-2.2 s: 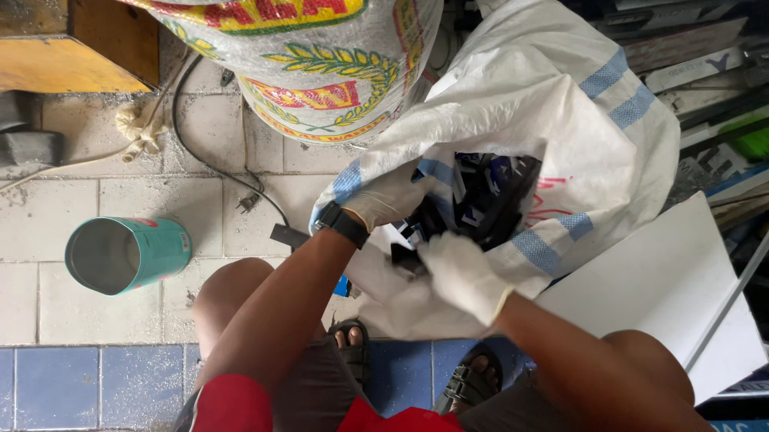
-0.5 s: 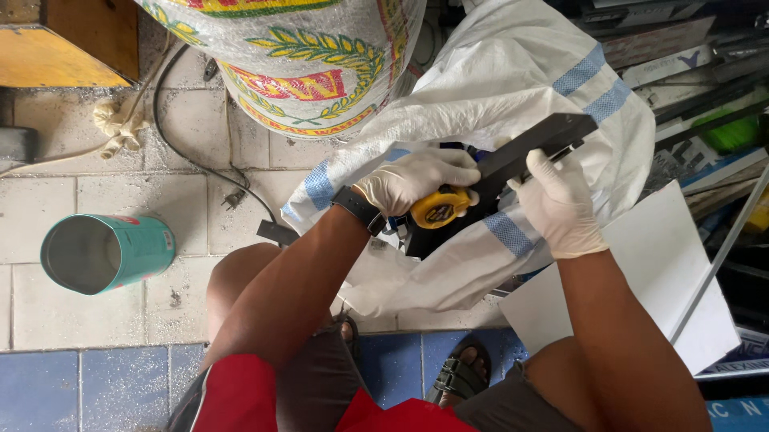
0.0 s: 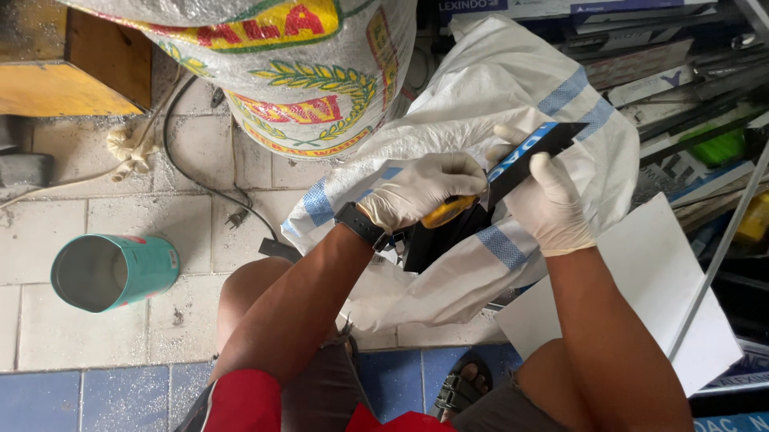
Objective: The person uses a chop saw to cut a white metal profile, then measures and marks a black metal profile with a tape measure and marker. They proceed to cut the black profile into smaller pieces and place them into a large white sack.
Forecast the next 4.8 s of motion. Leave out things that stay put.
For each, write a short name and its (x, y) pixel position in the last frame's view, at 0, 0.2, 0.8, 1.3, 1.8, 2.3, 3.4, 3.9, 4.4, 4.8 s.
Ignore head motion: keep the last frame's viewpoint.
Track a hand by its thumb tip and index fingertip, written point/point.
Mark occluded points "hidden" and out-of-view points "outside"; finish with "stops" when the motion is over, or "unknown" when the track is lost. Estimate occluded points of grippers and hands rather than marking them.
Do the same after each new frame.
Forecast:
white woven sack with blue stripes: (481, 174) (481, 174) (481, 174) (481, 174) (481, 174) (481, 174) (481, 174) (447, 192) (467, 179) (484, 179)
yellow tape measure: (446, 212) (450, 212) (465, 171) (448, 191) (479, 210) (472, 218) hidden hidden hidden hidden
black marker: (554, 156) (563, 147) (613, 144) (660, 140) (620, 147) (625, 147) (447, 182) (377, 255) (478, 198) (469, 205)
black profile offcut with blue label: (529, 158) (536, 159) (514, 165) (623, 137) (586, 132) (583, 133) (276, 180) (256, 255) (279, 248) (310, 250)
mitred black offcut with blue label: hidden hidden hidden hidden hidden hidden (296, 276) (296, 276) (296, 276) (293, 252)
left hand: (490, 190)/(487, 188) (491, 190)/(490, 188) (500, 171)/(475, 125) (471, 187)/(468, 192) (505, 192)/(505, 197) (507, 195)/(507, 200) (337, 193)/(318, 170) (292, 265)/(288, 265) (306, 267)/(304, 266) (314, 265)/(300, 243)
right hand: (541, 163)/(507, 138) (527, 161)/(502, 142) (467, 181)/(482, 165) (651, 104)/(605, 123) (662, 120)/(605, 99) (653, 123)/(595, 108) (415, 184)/(427, 195) (367, 266)/(379, 266) (473, 211)/(491, 227) (467, 218)/(489, 229)

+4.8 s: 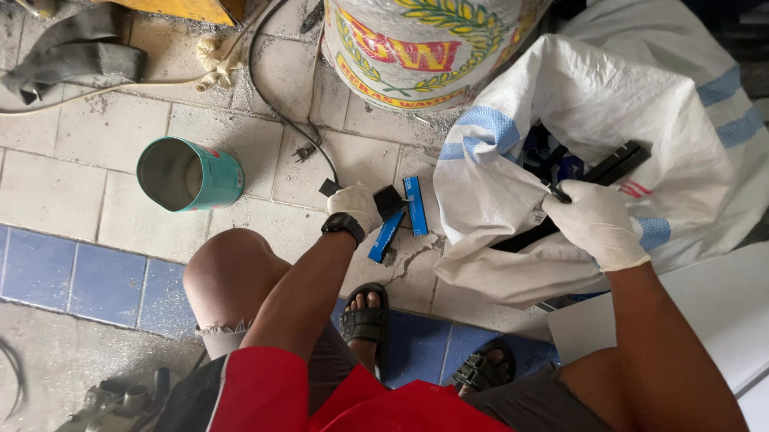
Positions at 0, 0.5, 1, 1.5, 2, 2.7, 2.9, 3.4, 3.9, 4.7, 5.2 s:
white woven sack with blue stripes: (595, 168) (608, 165) (612, 168) (618, 174) (614, 169) (605, 163) (598, 161) (595, 160) (546, 192) (481, 232) (430, 266)
black marker: (559, 193) (559, 201) (562, 208) (566, 215) (566, 217) (565, 212) (575, 215) (548, 206) (384, 188) (383, 254) (357, 274)
black profile offcut with blue label: (387, 202) (428, 199) (428, 199) (428, 199) (428, 199) (428, 199) (428, 199) (428, 199) (377, 242) (325, 301) (281, 332)
blue-labelled profile offcut: (386, 236) (386, 236) (386, 236) (386, 236) (386, 236) (386, 236) (386, 236) (386, 236) (386, 236) (386, 236) (265, 282)
blue-labelled profile offcut: (416, 205) (416, 205) (416, 205) (416, 205) (416, 205) (416, 205) (416, 205) (416, 205) (395, 236) (355, 289) (330, 301)
mitred black offcut with blue label: (360, 199) (357, 176) (356, 159) (360, 150) stops
left hand: (370, 217)/(360, 192) (397, 244)/(383, 229) (403, 213)/(373, 198) (407, 217)/(398, 218) (417, 220)/(411, 222) (417, 213)/(407, 212) (422, 205)/(409, 207) (444, 226)/(407, 209) (409, 250)/(377, 226) (356, 298)/(346, 268) (286, 260)/(283, 240)
right hand: (551, 207)/(573, 224) (556, 215)/(574, 235) (558, 218)/(575, 238) (556, 227)/(569, 240) (551, 226)/(566, 234) (557, 221)/(576, 244) (572, 228)/(588, 246) (530, 219)/(559, 228) (386, 207)/(386, 186) (377, 270)/(387, 272) (356, 287)/(366, 289)

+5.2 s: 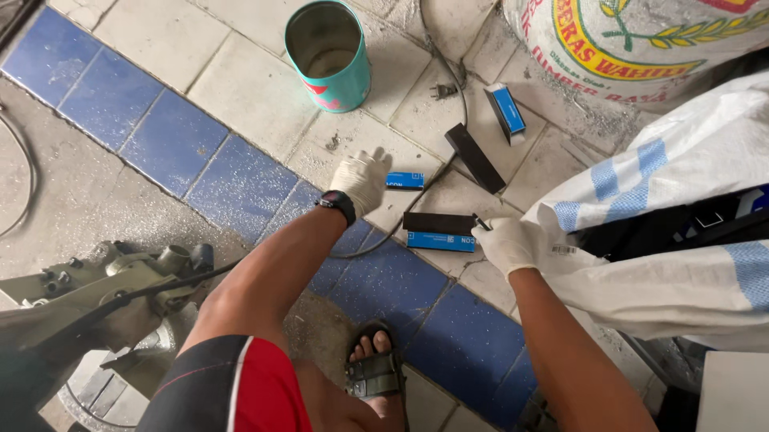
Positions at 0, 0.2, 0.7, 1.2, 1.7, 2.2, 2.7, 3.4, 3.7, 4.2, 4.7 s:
yellow tape measure: hidden hidden hidden hidden hidden (389, 225) (361, 188) hidden hidden hidden hidden
black marker: (482, 223) (479, 223) (478, 218) (485, 219) (491, 213) (491, 217) (526, 165) (525, 127) (500, 175) (509, 193) (495, 205)
black profile offcut with blue label: (439, 223) (437, 220) (436, 220) (444, 223) (447, 223) (447, 225) (456, 221) stops
blue-labelled profile offcut: (396, 180) (397, 176) (445, 191) (452, 205) (448, 205) (450, 206) (422, 160) (405, 155) stops
mitred black offcut with blue label: (506, 112) (506, 112) (506, 112) (506, 112) (506, 112) (506, 112) (506, 112) (503, 115) (462, 181) (457, 192) (458, 205)
left hand: (384, 189)/(388, 167) (369, 189)/(377, 176) (419, 209)/(418, 192) (429, 216)/(424, 204) (415, 219)/(412, 207) (415, 212)/(409, 214) (389, 168)/(392, 166) (402, 181)/(382, 150) (438, 198)/(442, 163) (426, 205)/(422, 203) (431, 205)/(429, 208)
right hand: (477, 237)/(480, 245) (473, 233)/(476, 240) (464, 230)/(474, 233) (479, 238)/(481, 236) (481, 228)/(486, 223) (478, 233)/(485, 232) (502, 176)/(505, 182) (504, 140)/(515, 144) (483, 184)/(489, 191) (490, 194)/(497, 214) (482, 221)/(488, 220)

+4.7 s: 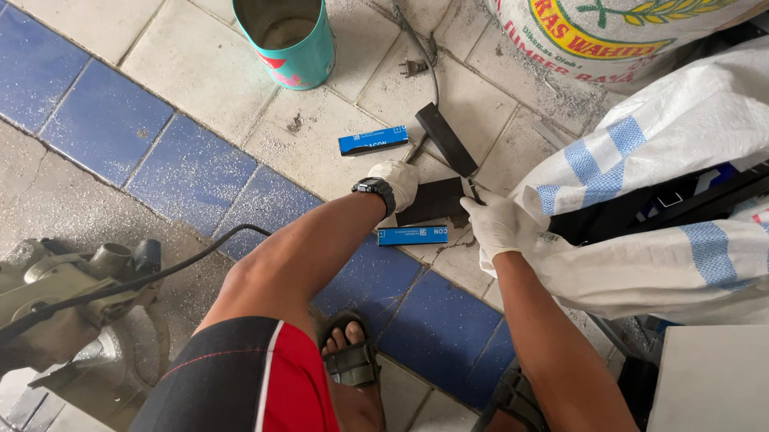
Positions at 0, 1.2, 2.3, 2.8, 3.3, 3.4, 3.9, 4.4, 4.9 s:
yellow tape measure: hidden (404, 206) (333, 160) (327, 164) (378, 166) (384, 168) (388, 190) (402, 188) (389, 190)
black marker: (473, 192) hidden (490, 162) (504, 149) (530, 134) (539, 136) (540, 158) (496, 178) (517, 173)
long black profile offcut: (447, 139) (447, 139) (455, 139) (451, 136) (456, 147) (460, 152) (468, 157) (485, 147) (502, 143)
left hand: (407, 193)/(405, 196) (478, 211)/(457, 146) (367, 157)/(360, 156) (357, 162)/(351, 164) (408, 154)/(415, 137) (420, 144)/(424, 134) (431, 181)/(437, 171) (445, 177)/(449, 164) (433, 191)/(438, 173)
right hand: (461, 208)/(466, 207) (439, 200)/(441, 199) (461, 173)/(479, 167) (477, 158)/(485, 153) (499, 144)/(506, 146) (495, 149)/(502, 150) (531, 126)/(521, 127) (489, 158)/(483, 161) (513, 152)/(506, 164)

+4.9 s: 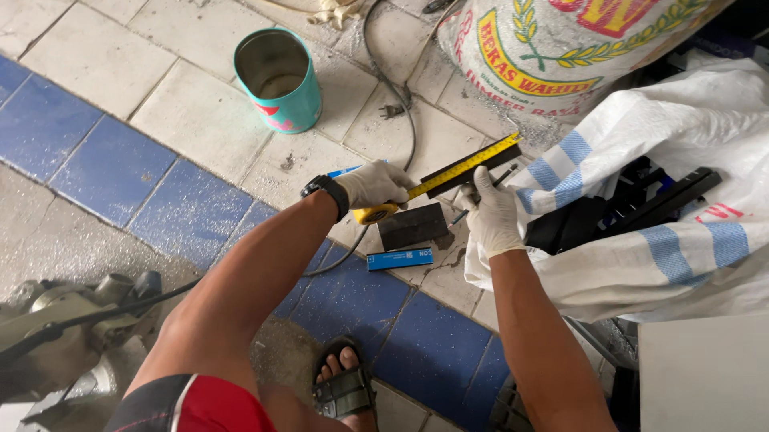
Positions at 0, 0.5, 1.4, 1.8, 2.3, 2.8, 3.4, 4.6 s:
yellow tape measure: (375, 212) (374, 214) (320, 193) (335, 201) (341, 211) (351, 196) (348, 194) (342, 182)
black marker: (487, 192) (489, 196) (400, 283) (420, 275) (433, 252) (490, 205) (499, 201) (475, 202)
long black profile offcut: (471, 167) (479, 167) (386, 311) (408, 319) stops
blue-labelled profile offcut: (400, 258) (400, 258) (400, 258) (400, 258) (397, 260) (435, 191) (447, 178) (425, 185)
left hand: (413, 210)/(417, 196) (409, 209)/(416, 197) (334, 183)/(338, 179) (357, 190)/(365, 192) (367, 209)/(376, 207) (385, 190)/(389, 184) (381, 197)/(387, 188) (381, 171)/(376, 153)
right hand: (481, 174)/(477, 185) (492, 173)/(483, 183) (384, 314)/(404, 320) (399, 305)/(422, 308) (410, 270)/(423, 272) (464, 197)/(470, 192) (479, 181)/(483, 184) (453, 183)/(459, 187)

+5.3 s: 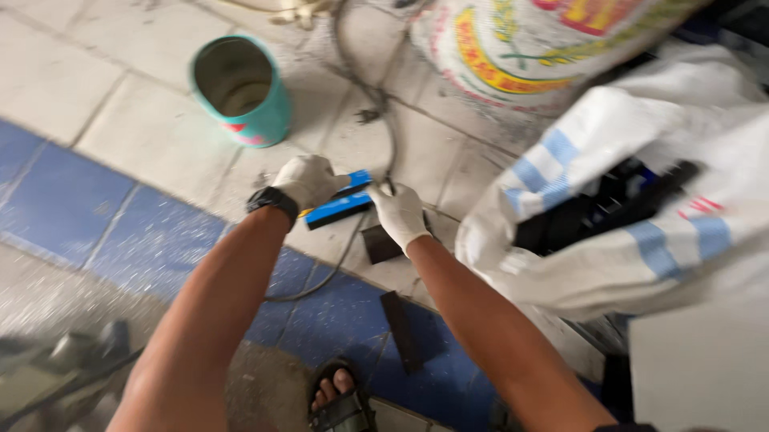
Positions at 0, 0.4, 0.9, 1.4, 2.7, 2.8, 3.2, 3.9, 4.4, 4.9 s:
white woven sack with blue stripes: (619, 198) (655, 198) (652, 202) (645, 199) (605, 221) (610, 220) (615, 226) (649, 218) (678, 216) (608, 203)
yellow tape measure: (305, 209) (408, 215) (562, 224) (560, 187) hidden hidden hidden hidden hidden (575, 212)
black marker: (389, 188) (527, 219) (598, 249) (577, 273) (744, 339) (757, 355) (737, 329) outside outside (625, 265)
left hand: (356, 187)/(333, 191) (499, 178)/(493, 172) (627, 209)/(635, 170) (606, 179)/(620, 178) (563, 302)/(553, 281) (575, 305)/(591, 280) (579, 260)/(581, 252) (712, 140)/outside (759, 126)/outside (629, 214)/(621, 212)
right hand: (367, 197)/(377, 207) (526, 251)/(538, 272) (622, 259)/(614, 262) (580, 290)/(592, 292) (637, 317)/(653, 310) (652, 322)/(665, 324) (633, 311)/(645, 288) (766, 181)/(752, 195) outside (621, 273)/(619, 255)

